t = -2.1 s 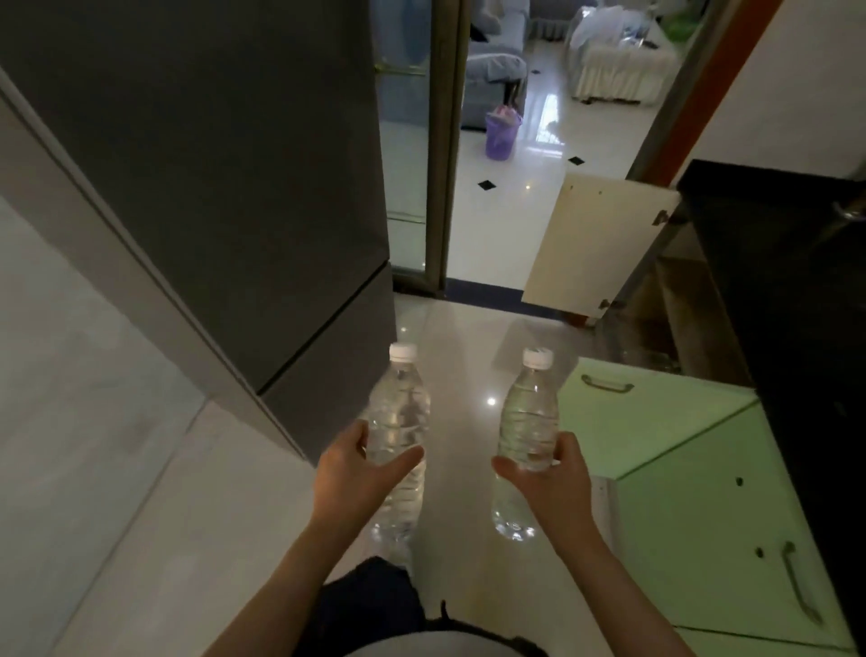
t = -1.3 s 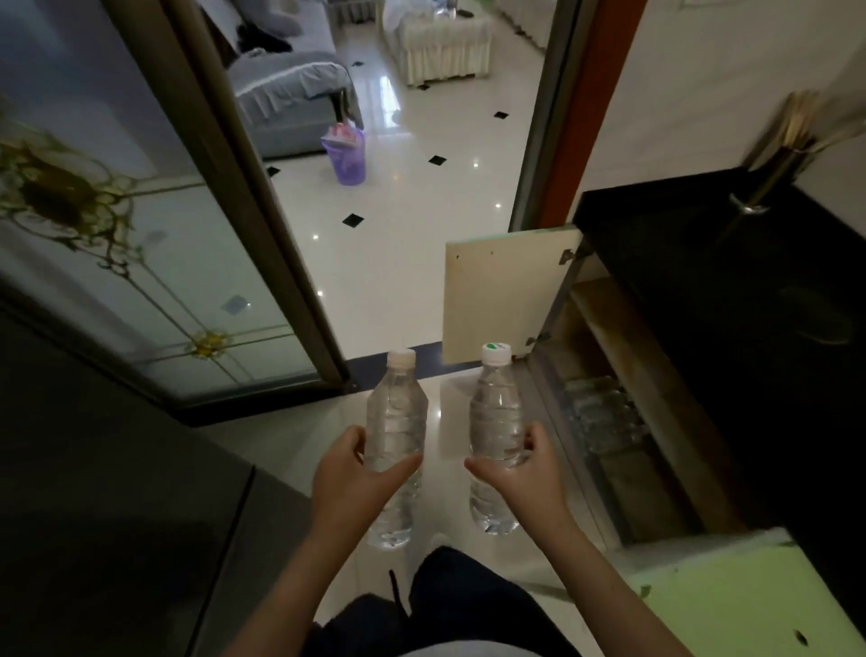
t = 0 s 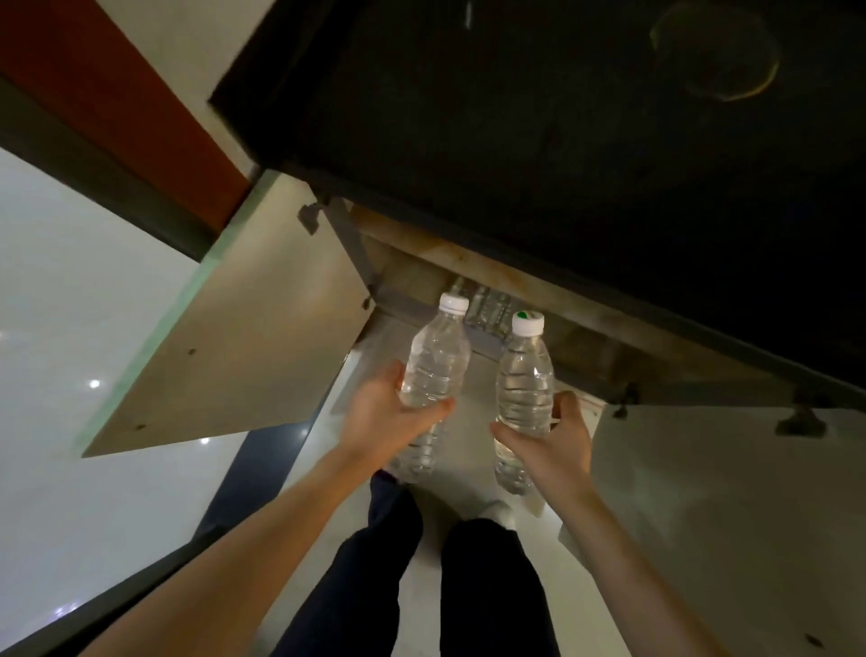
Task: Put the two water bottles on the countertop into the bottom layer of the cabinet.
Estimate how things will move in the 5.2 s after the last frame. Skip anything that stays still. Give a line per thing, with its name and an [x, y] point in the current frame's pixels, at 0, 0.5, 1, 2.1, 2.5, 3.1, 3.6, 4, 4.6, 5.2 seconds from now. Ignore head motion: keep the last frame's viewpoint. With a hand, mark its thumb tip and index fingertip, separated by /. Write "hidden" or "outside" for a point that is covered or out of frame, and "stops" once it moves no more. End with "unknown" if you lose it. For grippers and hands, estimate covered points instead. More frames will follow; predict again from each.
clear water bottle with white cap: [433, 379] [466, 355] [491, 344] [493, 346] [491, 348] [433, 308] [433, 303] [434, 305] [440, 301] [443, 291]
clear water bottle with green-logo cap: [522, 400] [516, 366] [528, 364] [529, 357] [531, 351] [520, 348] stops
left hand: [452, 401]/[424, 389] [478, 365]/[464, 354] [499, 345]/[494, 338] [500, 344]/[497, 338] [501, 347]/[495, 337] [441, 303]/[434, 300] [447, 293]/[428, 298] [433, 302]/[430, 300] [436, 301]/[436, 296] [441, 291]/[441, 285]
right hand: [493, 425]/[534, 405] [503, 383]/[521, 366] [522, 357]/[533, 352] [536, 343]/[539, 340] [537, 336]/[544, 328] [466, 313]/[469, 293] [457, 308]/[456, 289] stops

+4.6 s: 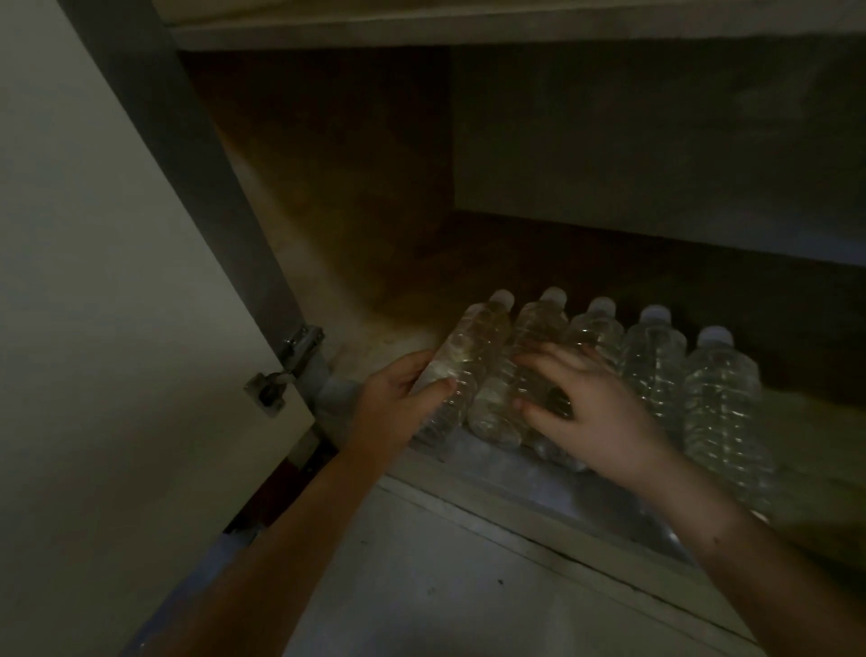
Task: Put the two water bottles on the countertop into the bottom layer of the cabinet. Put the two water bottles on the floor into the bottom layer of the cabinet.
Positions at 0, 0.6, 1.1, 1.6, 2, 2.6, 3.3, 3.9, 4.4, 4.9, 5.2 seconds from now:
clear water bottle with white cap: [464, 363] [474, 344] [455, 333] [455, 333] [455, 333] [455, 333] hidden hidden hidden hidden hidden
left hand: [456, 382]/[453, 357] [467, 361]/[467, 338] [452, 438]/[441, 396] unknown
right hand: [515, 399]/[509, 353] [517, 400]/[510, 355] [561, 443]/[562, 407] unknown

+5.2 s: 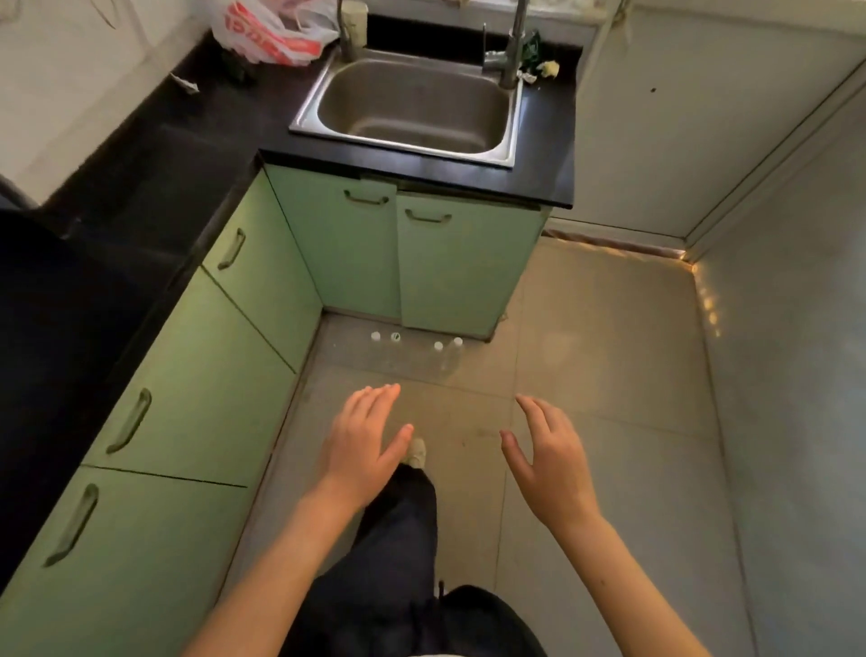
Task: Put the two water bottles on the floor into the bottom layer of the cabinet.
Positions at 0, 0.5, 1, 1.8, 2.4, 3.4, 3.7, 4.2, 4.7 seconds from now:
clear water bottle with white cap: [438, 359] [438, 359] [438, 359] [433, 364] [431, 344] [369, 122] [360, 170] [528, 405] outside
clear water bottle with white cap: [455, 355] [455, 355] [455, 355] [453, 361] [492, 353] [450, 101] [403, 136] [437, 315] outside
left hand: [407, 423]/[394, 390] [428, 312]/[414, 296] [430, 371]/[419, 358] [440, 373]/[429, 366] [446, 357]/[429, 354] [391, 119]/[385, 135] [382, 152]/[371, 178] [527, 384]/[503, 410] outside
right hand: [506, 432]/[522, 398] [478, 323]/[498, 300] [463, 371]/[473, 355] [446, 373]/[454, 359] [485, 376]/[491, 363] [442, 125]/[441, 109] [406, 154]/[400, 147] [470, 328]/[447, 324] outside

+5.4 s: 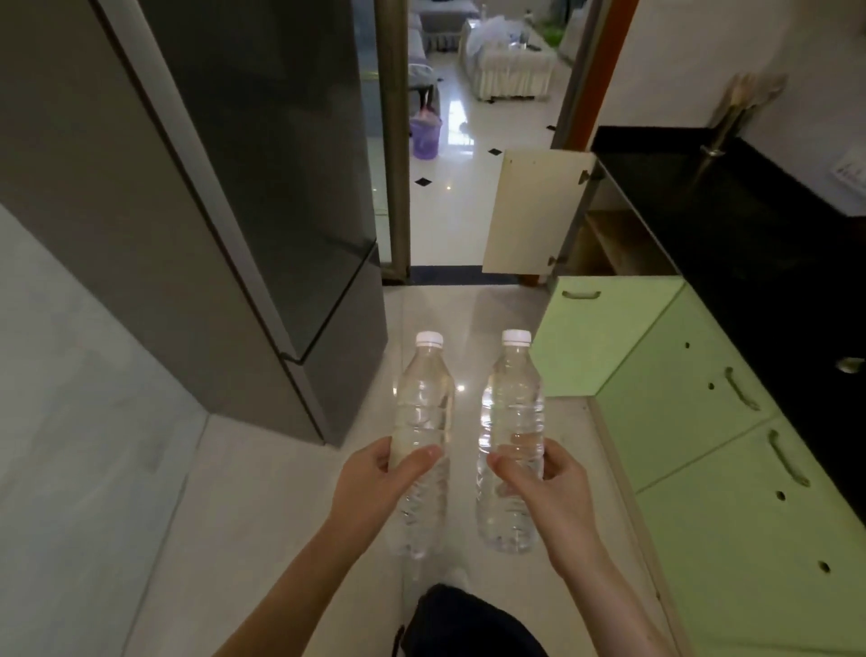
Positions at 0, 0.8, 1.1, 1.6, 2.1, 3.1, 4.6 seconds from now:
clear water bottle with white cap: [422, 444] [445, 173] [473, 156] [535, 134] [561, 201] [589, 303] [601, 311]
clear water bottle with white cap: [511, 442] [495, 188] [516, 173] [567, 148] [586, 213] [598, 325] [605, 333]
left hand: [432, 448]/[428, 454] [452, 170]/[450, 179] [477, 153]/[476, 159] [536, 135]/[535, 139] [563, 203]/[558, 203] [591, 304]/[587, 308] [608, 310]/[598, 312]
right hand: [491, 462]/[502, 446] [482, 198]/[492, 197] [505, 180]/[514, 180] [556, 152]/[565, 155] [576, 214]/[583, 220] [592, 325]/[595, 328] [603, 336]/[605, 336]

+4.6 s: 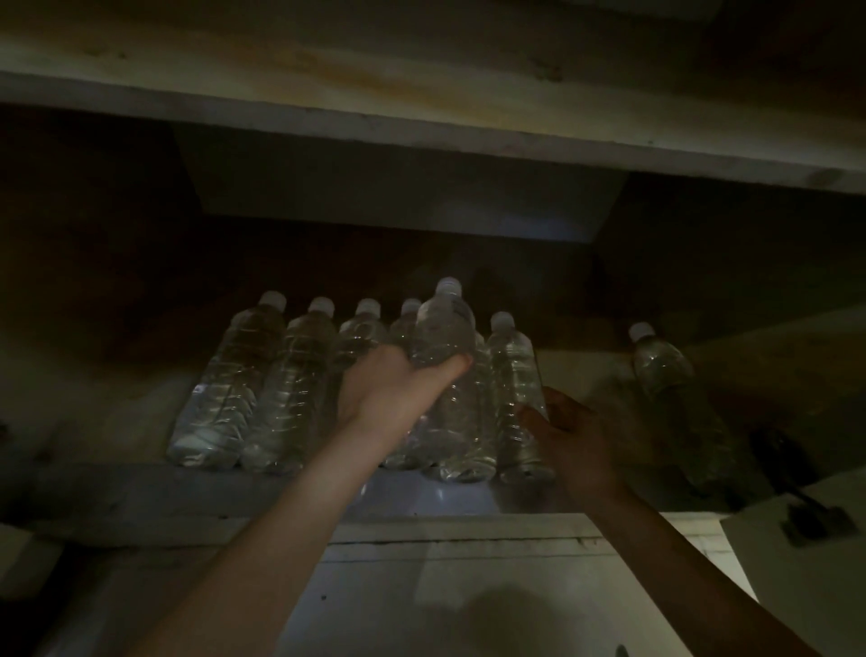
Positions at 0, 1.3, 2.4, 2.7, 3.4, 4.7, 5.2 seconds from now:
left hand: [469, 349]/[434, 391] [443, 426]/[439, 402] unknown
right hand: [522, 409]/[518, 400] [525, 461]/[530, 424] unknown

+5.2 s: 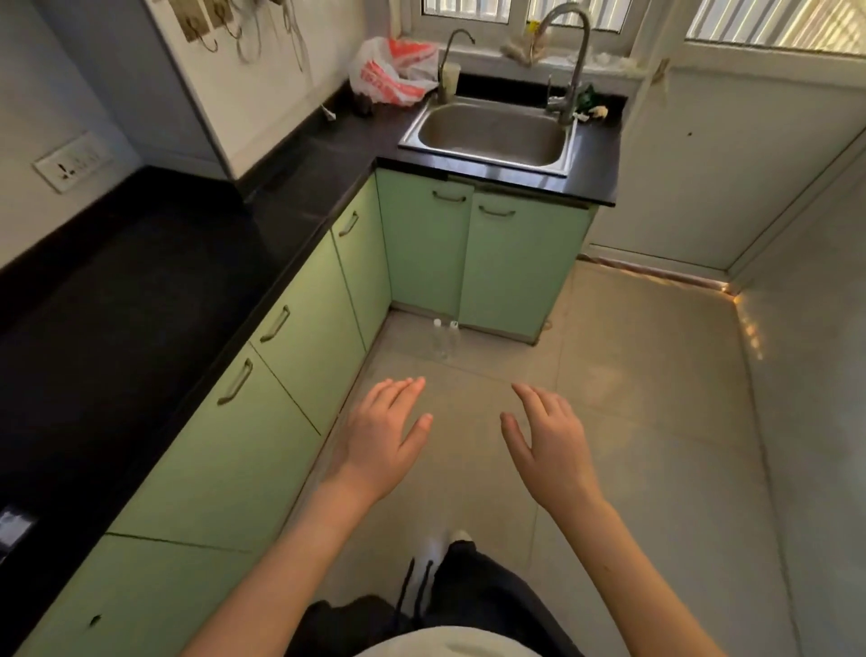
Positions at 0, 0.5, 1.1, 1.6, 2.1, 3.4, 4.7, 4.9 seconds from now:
clear water bottle with white cap: [438, 339] [438, 339] [438, 339] [438, 339] [430, 331] [348, 125] [284, 213] [338, 246]
clear water bottle with green-logo cap: [453, 340] [453, 340] [453, 340] [453, 340] [456, 333] [392, 127] [252, 187] [285, 222]
left hand: [426, 412]/[417, 382] [428, 293]/[419, 287] [431, 284]/[419, 269] [436, 343]/[424, 330] [438, 339]/[430, 330] [359, 117]/[354, 125] [270, 202]/[263, 216] [320, 234]/[318, 251]
right hand: [507, 411]/[516, 391] [493, 299]/[502, 289] [468, 278]/[483, 267] [453, 342]/[464, 330] [447, 342]/[453, 332] [380, 136]/[385, 125] [268, 189]/[251, 193] [308, 223]/[284, 230]

